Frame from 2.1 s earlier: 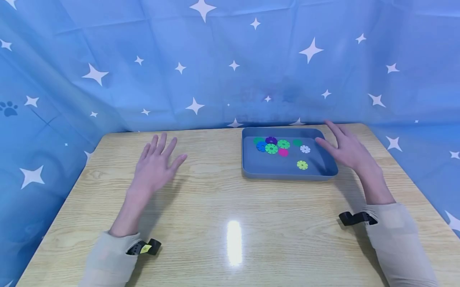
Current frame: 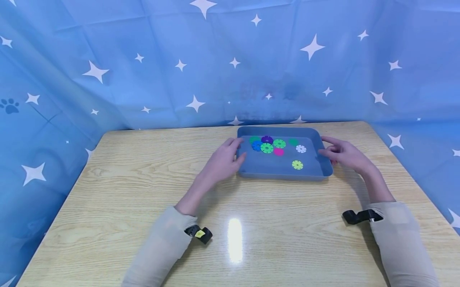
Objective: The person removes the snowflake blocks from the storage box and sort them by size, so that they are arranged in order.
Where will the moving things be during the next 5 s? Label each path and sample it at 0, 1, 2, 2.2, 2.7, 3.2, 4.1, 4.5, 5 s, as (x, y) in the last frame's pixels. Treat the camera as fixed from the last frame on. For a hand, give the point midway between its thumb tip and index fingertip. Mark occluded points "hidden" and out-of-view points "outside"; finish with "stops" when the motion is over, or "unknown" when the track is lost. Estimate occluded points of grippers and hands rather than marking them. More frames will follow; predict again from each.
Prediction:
light green snowflake block: (267, 148) (265, 150) (263, 149) (262, 147) (253, 141) (235, 134) (219, 144) (217, 146) (216, 146)
left hand: (252, 147) (271, 148) (269, 146) (267, 143) (257, 137) (237, 131) (221, 141) (219, 142) (218, 143)

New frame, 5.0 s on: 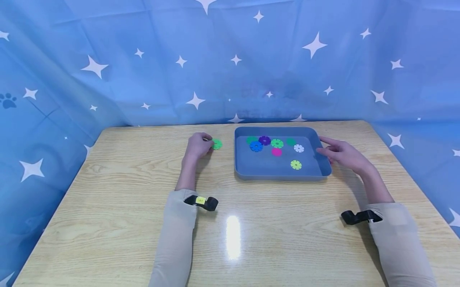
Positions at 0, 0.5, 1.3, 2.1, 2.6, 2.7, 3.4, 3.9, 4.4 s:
left hand: (218, 141) (221, 137) (243, 132) (264, 140) (267, 141) (266, 140) (268, 148) (271, 144) (262, 139)

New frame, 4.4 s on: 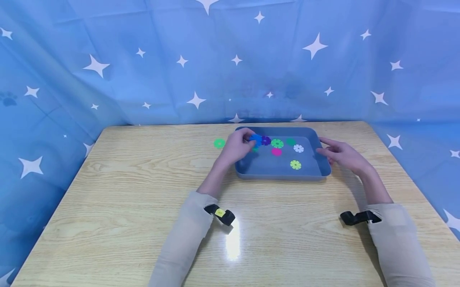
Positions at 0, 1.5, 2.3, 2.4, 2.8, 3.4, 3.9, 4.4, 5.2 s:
blue snowflake block: (256, 140) (208, 135) (207, 142) (207, 143) stops
left hand: (262, 139) (213, 133) (211, 139) (212, 140) (213, 140) (214, 136) (227, 131) (244, 134) (264, 142)

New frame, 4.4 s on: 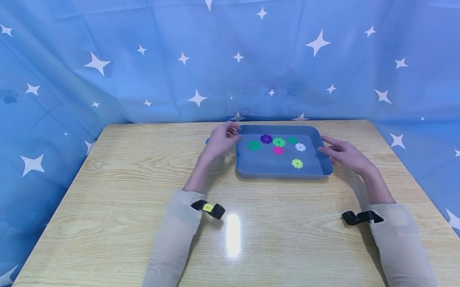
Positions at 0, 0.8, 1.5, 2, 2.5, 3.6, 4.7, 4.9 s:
dark green snowflake block: (254, 146) (255, 143) (260, 149) (264, 147) (256, 141) (221, 137) (198, 139) (198, 140)
left hand: (246, 133) (266, 140) (268, 150) (271, 144) (263, 137) (226, 134) (202, 136) (201, 137)

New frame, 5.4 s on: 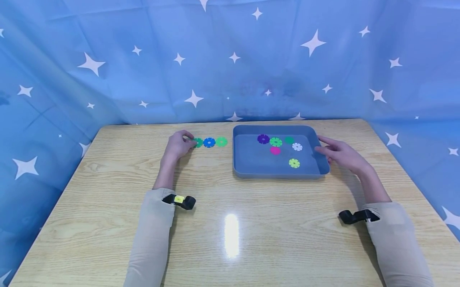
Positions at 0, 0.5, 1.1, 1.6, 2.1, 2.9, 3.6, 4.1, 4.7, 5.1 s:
purple snowflake block: (263, 139) (263, 139) (263, 139) (263, 139) (263, 139) (264, 143) (263, 145) (261, 144) (241, 136) (222, 134)
left hand: (199, 140) (204, 135) (227, 132) (252, 135) (266, 138) (271, 142) (272, 145) (269, 140) (248, 133) (228, 131)

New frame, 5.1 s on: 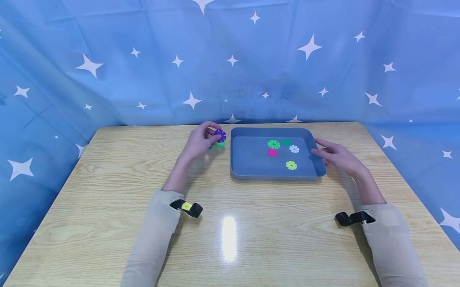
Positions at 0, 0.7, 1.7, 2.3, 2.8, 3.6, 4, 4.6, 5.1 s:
purple snowflake block: (220, 136) (190, 139) (180, 144) stops
left hand: (226, 133) (195, 136) (184, 141) (185, 142) (185, 141) (197, 136) (219, 137) (248, 137) (264, 140)

